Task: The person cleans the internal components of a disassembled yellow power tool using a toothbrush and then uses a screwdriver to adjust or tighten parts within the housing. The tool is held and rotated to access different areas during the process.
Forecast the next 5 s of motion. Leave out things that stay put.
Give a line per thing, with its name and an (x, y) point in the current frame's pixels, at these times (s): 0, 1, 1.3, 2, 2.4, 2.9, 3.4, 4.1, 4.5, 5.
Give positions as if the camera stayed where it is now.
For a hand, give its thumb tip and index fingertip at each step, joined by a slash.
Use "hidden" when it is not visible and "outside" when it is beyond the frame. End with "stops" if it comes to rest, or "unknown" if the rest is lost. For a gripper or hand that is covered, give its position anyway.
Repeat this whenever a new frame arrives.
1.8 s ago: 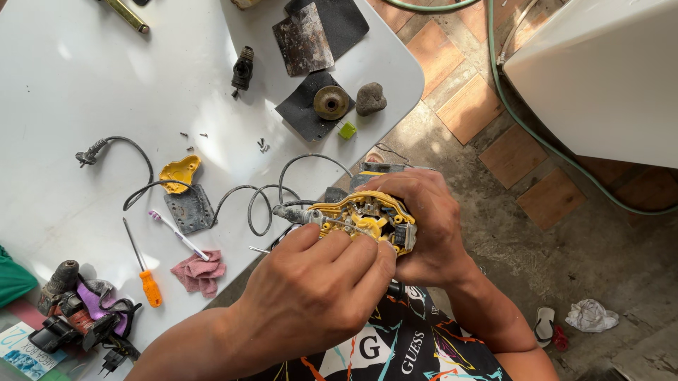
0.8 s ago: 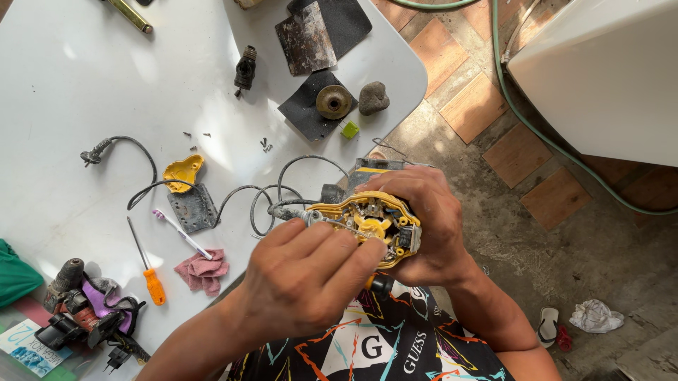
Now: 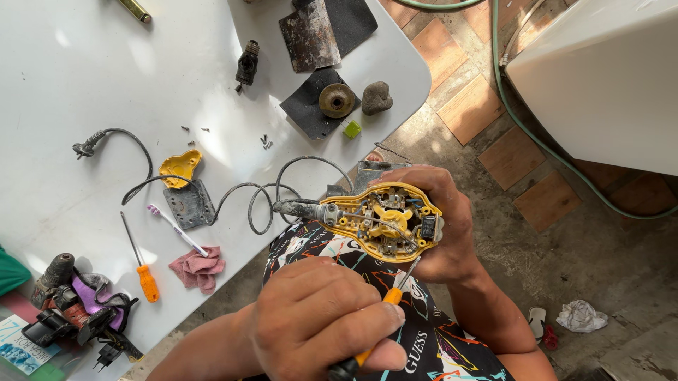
yellow corded power sander: (388, 217) (390, 218) (388, 221) (399, 216) (394, 218) (374, 191) (380, 198) (371, 236) (401, 227) (410, 221)
orange screwdriver with black cap: (390, 303) (396, 292) (386, 293) (407, 308) (392, 345) (401, 245) (344, 226) (342, 141) (346, 293) (419, 300)
left hand: (408, 362)/(387, 312) (409, 343)/(392, 309) (402, 326)/(384, 302) (410, 342)/(415, 328) (395, 347)/(412, 369) (393, 257)/(382, 246) (364, 235)/(346, 229) (373, 144)/(343, 151) (355, 351)/(344, 293) (435, 338)/(414, 312)
right hand: (365, 248)/(396, 186) (369, 238)/(402, 188) (368, 247)/(397, 193) (378, 243)/(409, 185) (368, 237)/(404, 187) (365, 215)/(394, 175) (362, 213)/(391, 173) (361, 261)/(374, 189) (381, 257)/(416, 178) (397, 254)/(440, 183)

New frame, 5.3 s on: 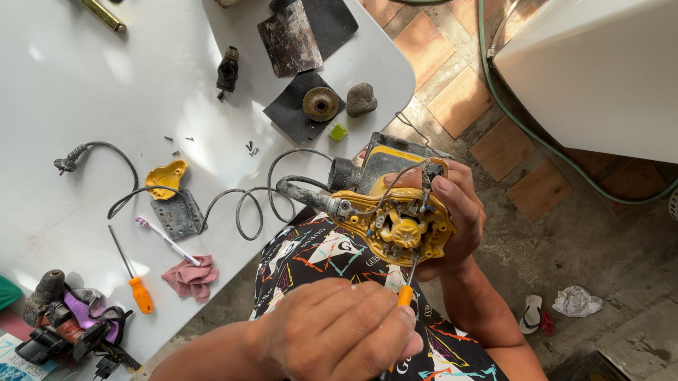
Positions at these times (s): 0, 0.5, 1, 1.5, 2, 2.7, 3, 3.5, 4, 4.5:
yellow corded power sander: (400, 218) (405, 218) (405, 215) (399, 208) (406, 205) (409, 214) (406, 217) stops
orange screwdriver with black cap: (405, 296) (416, 307) (414, 304) (403, 297) (413, 302) (406, 283) (356, 301) (387, 308) (403, 287) (411, 301)
left hand: (421, 333)/(400, 312) (424, 345)/(412, 325) (423, 329)/(415, 322) (420, 324)/(409, 314) (419, 314)/(420, 317) (418, 317)/(406, 302) (379, 305)/(365, 284) (426, 307)/(403, 288) (422, 321)/(402, 300) (423, 338)/(411, 324)
right hand: (379, 245)/(436, 182) (386, 262)/(447, 179) (377, 245)/(451, 174) (372, 233)/(437, 180) (375, 217)/(454, 173) (404, 255)/(462, 170) (420, 275)/(458, 172) (417, 277)/(450, 171) (415, 279)/(444, 170) (392, 252)/(446, 169)

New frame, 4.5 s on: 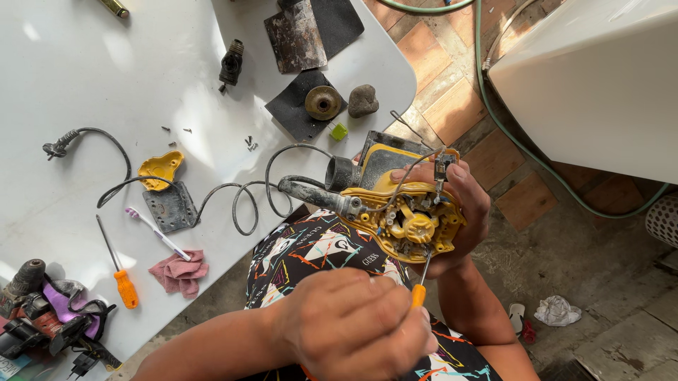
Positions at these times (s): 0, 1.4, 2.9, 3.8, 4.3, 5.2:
yellow corded power sander: (409, 215) (406, 215) (390, 211) (390, 217) (397, 224) (384, 218)
orange screwdriver with black cap: (417, 296) (418, 312) (403, 273) (405, 264) (414, 266) (398, 265)
left hand: (428, 333)/(418, 318) (434, 347)/(420, 329) (421, 301)/(409, 288) (426, 296)/(408, 287) (421, 297)/(411, 276) (413, 292)/(401, 279)
right hand: (396, 250)/(454, 169) (419, 229)/(462, 197) (386, 232)/(418, 185) (384, 245)/(420, 190) (403, 269)/(427, 190) (372, 244)/(404, 177)

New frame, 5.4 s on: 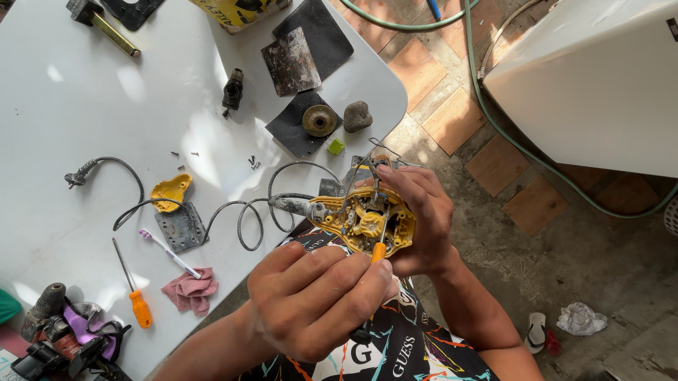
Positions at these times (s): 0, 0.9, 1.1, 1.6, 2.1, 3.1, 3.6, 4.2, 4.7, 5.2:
yellow corded power sander: (369, 216) (369, 226) (370, 224) (368, 223) (389, 203) (391, 171) (378, 167) (390, 155) (378, 153) (374, 162)
orange screwdriver with black cap: (378, 254) (375, 286) (381, 264) (389, 265) (211, 255) (307, 132) (415, 259) (355, 241) (448, 176) (441, 206)
left hand: (391, 283)/(379, 270) (392, 283)/(375, 273) (398, 290)/(378, 276) (406, 296)/(389, 280) (245, 240)/(248, 238) (322, 133)/(324, 133) (444, 253)/(442, 220) (391, 202)/(393, 186) (474, 208)/(434, 217) (449, 266)/(391, 271)
right hand: (362, 242)/(383, 171) (365, 262)/(387, 190) (367, 259)/(391, 187) (364, 256)/(384, 187) (362, 235)/(403, 148) (411, 158)/(389, 152) (404, 150)/(385, 147) (422, 152)/(398, 139) (408, 151)/(389, 138) (407, 158)/(391, 147)

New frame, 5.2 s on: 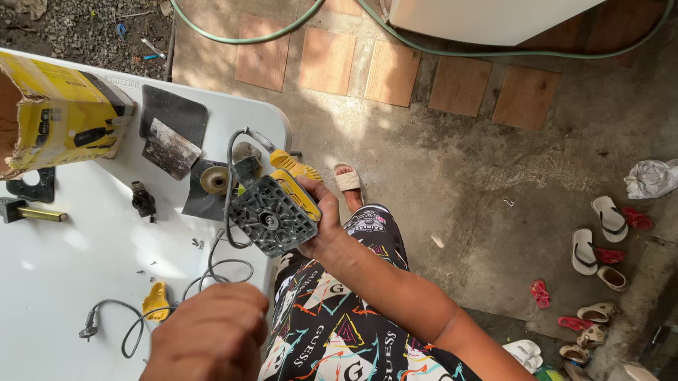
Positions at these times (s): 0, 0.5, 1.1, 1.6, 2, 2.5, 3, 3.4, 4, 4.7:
yellow corded power sander: (275, 204) (284, 203) (278, 194) (274, 189) (268, 182) (271, 194) (271, 197) (280, 196) (303, 255) (252, 248)
orange screwdriver with black cap: (247, 269) (241, 313) (250, 273) (235, 262) (222, 253) (201, 280) (180, 309) (163, 331) (176, 254) (183, 287)
left hand: (254, 333)/(232, 354) (283, 265)/(276, 285) (271, 279)/(248, 297) (286, 243)/(269, 258) (268, 270)/(258, 283) (268, 265)/(255, 279) (263, 255)/(247, 271) (210, 294)/(213, 305) (186, 253)/(202, 246) (187, 284)/(199, 274)
right hand: (303, 179)/(280, 182) (311, 178)/(288, 179) (306, 174)/(282, 176) (303, 160)/(278, 162) (297, 159)/(274, 160) (298, 165)/(277, 165) (299, 170)/(274, 170) (305, 177)/(283, 178) (296, 281)/(308, 214) (263, 274)/(237, 219)

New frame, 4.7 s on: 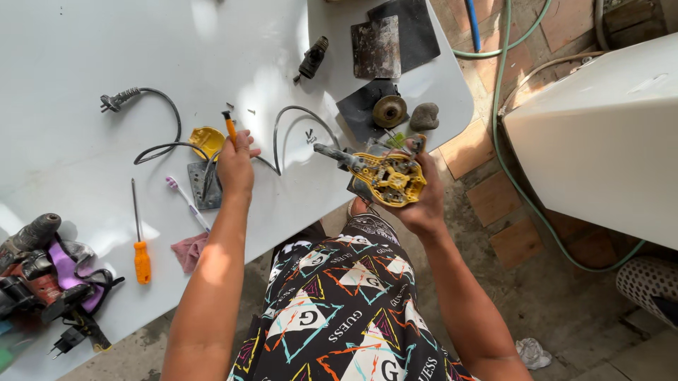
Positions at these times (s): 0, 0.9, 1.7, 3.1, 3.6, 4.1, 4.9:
yellow corded power sander: (390, 177) (363, 156) (367, 162) (352, 150) (348, 151) stops
orange screwdriver with black cap: (231, 129) (308, 140) (333, 185) (321, 173) (311, 167) (325, 169) (354, 176)
left hand: (243, 132)/(251, 132) (318, 142)/(312, 152) (351, 181)/(343, 176) (332, 169)/(325, 160) (327, 163)/(320, 160) (336, 167)/(330, 156) (352, 191)/(357, 176)
right hand: (371, 203)/(408, 143) (354, 178)/(364, 138) (359, 188)/(375, 141) (343, 165)/(356, 133) stops

